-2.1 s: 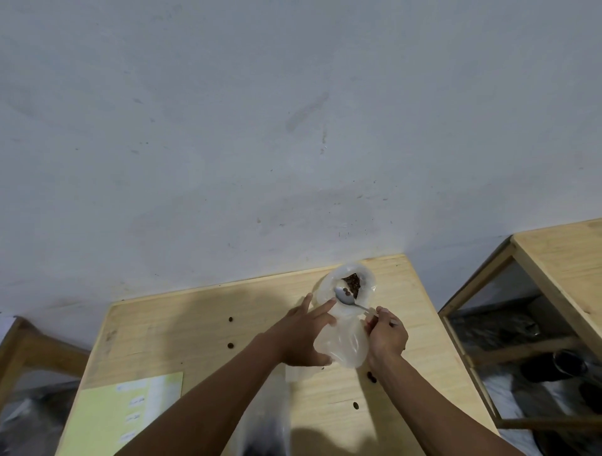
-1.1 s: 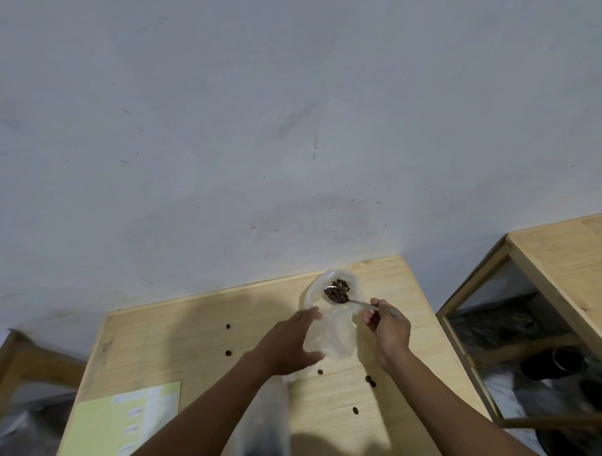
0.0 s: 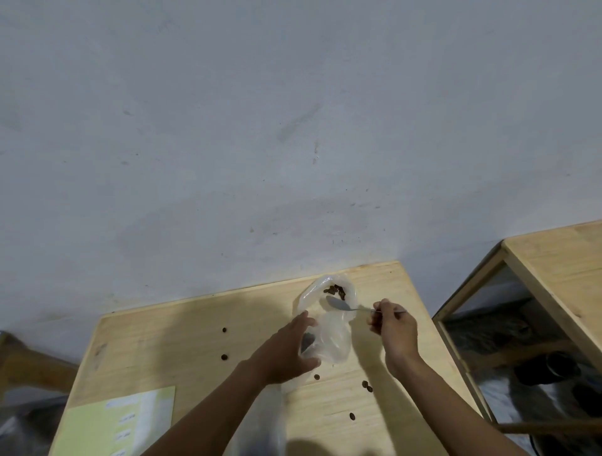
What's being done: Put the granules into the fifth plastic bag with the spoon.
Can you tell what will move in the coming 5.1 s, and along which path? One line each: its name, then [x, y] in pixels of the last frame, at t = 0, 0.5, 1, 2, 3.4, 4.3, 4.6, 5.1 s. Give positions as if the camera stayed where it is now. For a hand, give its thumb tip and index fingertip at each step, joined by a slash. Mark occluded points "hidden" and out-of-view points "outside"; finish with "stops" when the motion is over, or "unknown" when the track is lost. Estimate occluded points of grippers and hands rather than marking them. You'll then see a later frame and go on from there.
metal spoon: [357, 308] [355, 315] [354, 303] [350, 315] [336, 303] [345, 295] [347, 323] [343, 334]
open plastic supply bag with rolled rim: [327, 294] [331, 300] [326, 290] [317, 290] [309, 289] [310, 282] stops
clear zip bag of granules: [323, 343] [318, 361] [318, 342] [309, 339] [303, 338] [292, 339] [283, 335] [279, 339]
left hand: [324, 361]/[317, 317] [312, 373]/[316, 335] [323, 356]/[313, 317] [317, 344]/[304, 313] [310, 351]/[300, 313] [305, 347]/[286, 311] [293, 347]/[271, 311] [291, 353]/[268, 314]
right hand: [386, 302]/[373, 309] [371, 323]/[373, 315] [380, 307]/[366, 306] [378, 312]/[362, 316] [365, 301]/[351, 303] [374, 282]/[368, 288] [380, 304]/[374, 312] [369, 322]/[363, 331]

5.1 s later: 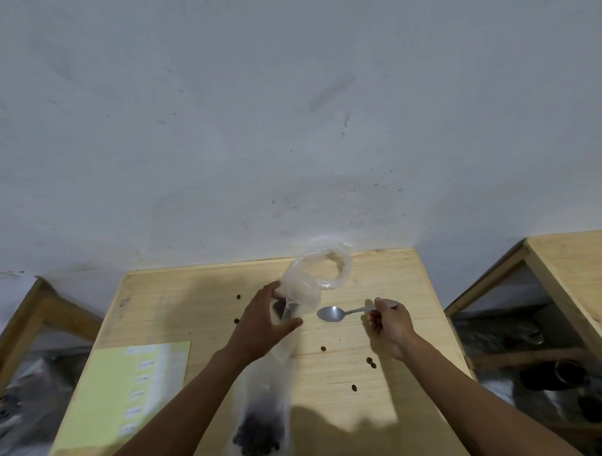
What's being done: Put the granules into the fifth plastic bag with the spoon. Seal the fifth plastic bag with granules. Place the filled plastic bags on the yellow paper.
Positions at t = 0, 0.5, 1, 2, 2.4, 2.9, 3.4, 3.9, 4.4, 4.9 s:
clear zip bag of granules: [292, 307] [305, 296] [312, 307] [295, 305] [279, 314] [270, 312] [212, 379] [24, 445] [20, 455] [89, 410]
small white label sticker: hidden hidden hidden hidden hidden hidden hidden [121, 423] [122, 415] [86, 379]
left hand: [302, 320]/[282, 283] [321, 311]/[294, 270] [293, 292]/[294, 276] [275, 277]/[276, 282] [255, 277]/[256, 285] [246, 307]/[244, 300] [177, 380]/[178, 365] outside outside [45, 418]/[47, 403]
right hand: [379, 302]/[373, 310] [343, 280]/[341, 278] [335, 275]/[333, 281] [311, 282]/[316, 285] [304, 282]/[312, 292] [289, 278]/[289, 285] [234, 353]/[232, 341] [120, 429]/[118, 419] [118, 429]/[122, 423] [80, 379]/[75, 372]

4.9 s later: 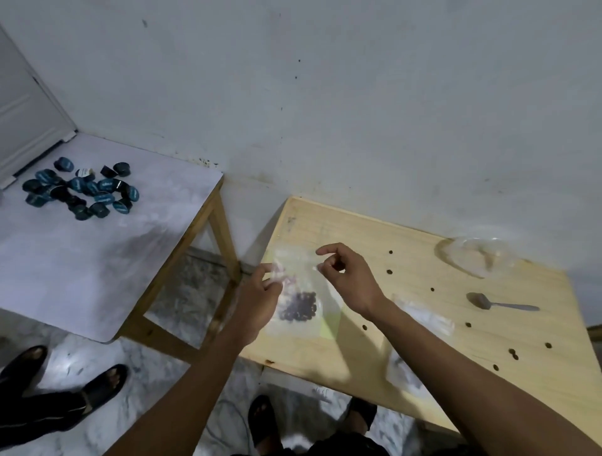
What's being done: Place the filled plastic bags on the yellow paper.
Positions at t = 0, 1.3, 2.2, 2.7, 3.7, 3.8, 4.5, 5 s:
clear zip bag of granules: [296, 292] [307, 296] [346, 241] [343, 231] stops
clear zip bag of granules: [423, 334] [423, 334] [423, 334] [423, 334] [412, 339] [399, 328] [252, 288] [258, 294]
small white label sticker: [320, 267] [311, 273] [346, 230] [344, 222] stops
left hand: [279, 284]/[283, 273] [309, 266]/[311, 279] [327, 247]/[322, 236] [329, 247]/[332, 238] [402, 312]/[399, 309] [386, 302]/[385, 300] [235, 274]/[233, 271] [245, 272]/[248, 270]
right hand: [321, 265]/[318, 258] [311, 270]/[326, 285] [359, 255]/[359, 244] [376, 256]/[375, 241] [447, 323]/[448, 327] [431, 309]/[430, 313] [304, 302]/[295, 301] [311, 286]/[312, 292]

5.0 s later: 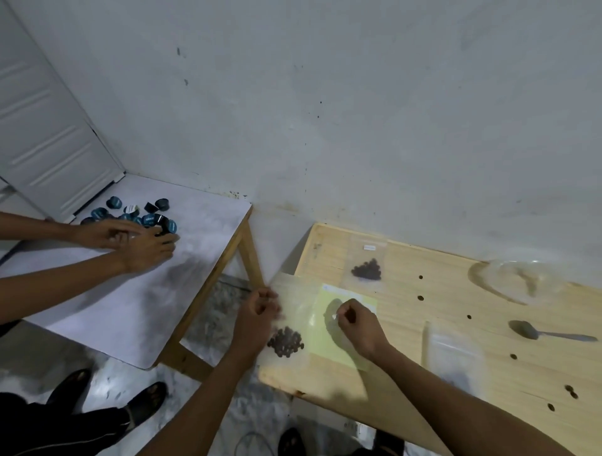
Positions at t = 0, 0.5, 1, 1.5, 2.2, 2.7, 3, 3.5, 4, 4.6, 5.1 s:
clear zip bag of granules: [288, 322] [333, 304] [342, 304] [343, 302] [373, 279] [376, 254] stops
clear zip bag of granules: [455, 362] [455, 362] [455, 362] [455, 362] [455, 362] [455, 362] [455, 362] [468, 371] [442, 340] [308, 313] [303, 312]
small white label sticker: [335, 316] [341, 280] [343, 281] [338, 282] [368, 267] [370, 246] stops
small white label sticker: hidden hidden hidden hidden hidden [334, 326] [334, 326] [334, 326] [334, 326] [337, 312] [339, 300]
left hand: [275, 301]/[277, 298] [317, 278]/[321, 276] [333, 278]/[337, 275] [338, 278]/[336, 271] [345, 295]/[346, 283] [357, 272]/[349, 257] [359, 278]/[359, 266] [436, 355]/[433, 344] [405, 324]/[410, 308] [287, 303]/[278, 288] [281, 306]/[276, 287]
right hand: [340, 314]/[341, 320] [346, 278]/[350, 270] [348, 277]/[358, 267] [342, 280]/[343, 279] [396, 304]/[395, 291] [393, 284]/[396, 271] [407, 294]/[402, 282] [482, 373]/[484, 364] [448, 329]/[446, 325] [341, 322]/[336, 320] [343, 303]/[343, 309]

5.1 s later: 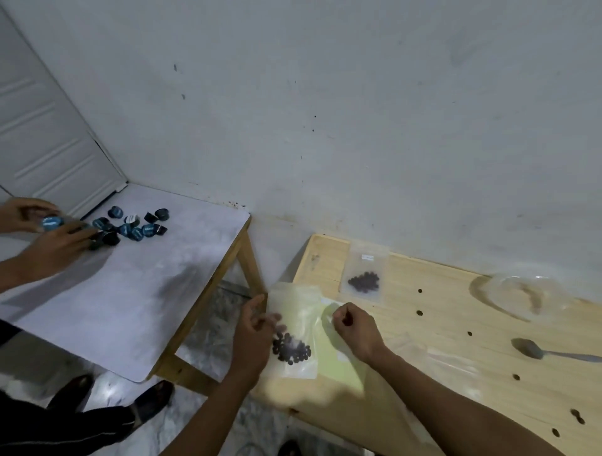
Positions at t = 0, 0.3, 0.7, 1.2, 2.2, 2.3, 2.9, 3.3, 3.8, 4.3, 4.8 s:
clear zip bag of granules: [293, 331] [322, 319] [346, 314] [349, 316] [363, 295] [369, 296] [368, 269] stops
clear zip bag of granules: [412, 367] [412, 367] [412, 367] [412, 367] [412, 367] [412, 367] [412, 367] [412, 367] [417, 383] [376, 344] [289, 332]
small white label sticker: [335, 315] [339, 288] [339, 290] [341, 292] [360, 277] [365, 278] [365, 258] stops
small white label sticker: [333, 328] [333, 328] [333, 328] [333, 328] [333, 328] [333, 328] [333, 328] [333, 328] [333, 328] [331, 320] [329, 311]
left hand: [274, 321]/[269, 302] [301, 304]/[303, 293] [321, 300]/[327, 285] [334, 297]/[338, 296] [346, 290]/[341, 285] [349, 308]/[354, 303] [360, 282]/[337, 265] [361, 277]/[349, 265] [385, 359]/[386, 362] [353, 329]/[352, 322] [267, 324]/[262, 318]
right hand: [338, 318]/[338, 325] [346, 288]/[342, 290] [344, 287]/[344, 287] [344, 292]/[348, 292] [374, 316]/[378, 307] [382, 317]/[390, 308] [386, 294]/[391, 280] [404, 305]/[403, 289] [418, 359]/[425, 348] [396, 322]/[393, 327] [337, 328]/[330, 333]

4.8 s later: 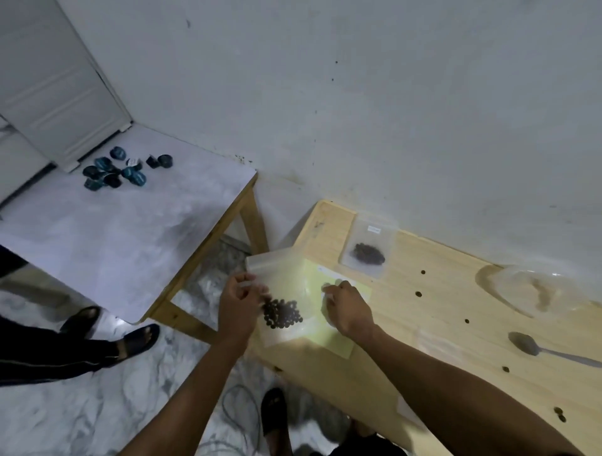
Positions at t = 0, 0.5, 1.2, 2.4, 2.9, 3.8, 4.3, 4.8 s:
clear zip bag of granules: [280, 297] [279, 296] [317, 292] [362, 269] [372, 247] stops
clear zip bag of granules: [433, 362] [433, 362] [433, 362] [433, 362] [433, 362] [445, 380] [434, 353] [327, 318]
small white label sticker: [326, 280] [325, 271] [324, 271] [369, 248] [377, 230] stops
small white label sticker: [334, 286] [334, 286] [334, 286] [334, 286] [334, 286] [334, 286] [334, 286] [354, 284]
left hand: [260, 286]/[256, 280] [262, 286]/[260, 278] [318, 269]/[323, 270] [343, 268]/[342, 256] [352, 250]/[354, 238] [417, 343]/[409, 338] [404, 318]/[410, 308] [297, 289]/[300, 277]
right hand: [331, 298]/[324, 302] [337, 274]/[334, 280] [324, 267]/[334, 256] [385, 290]/[387, 277] [391, 271]/[409, 250] [458, 361]/[470, 349] [443, 335]/[455, 347] [359, 289]/[355, 292]

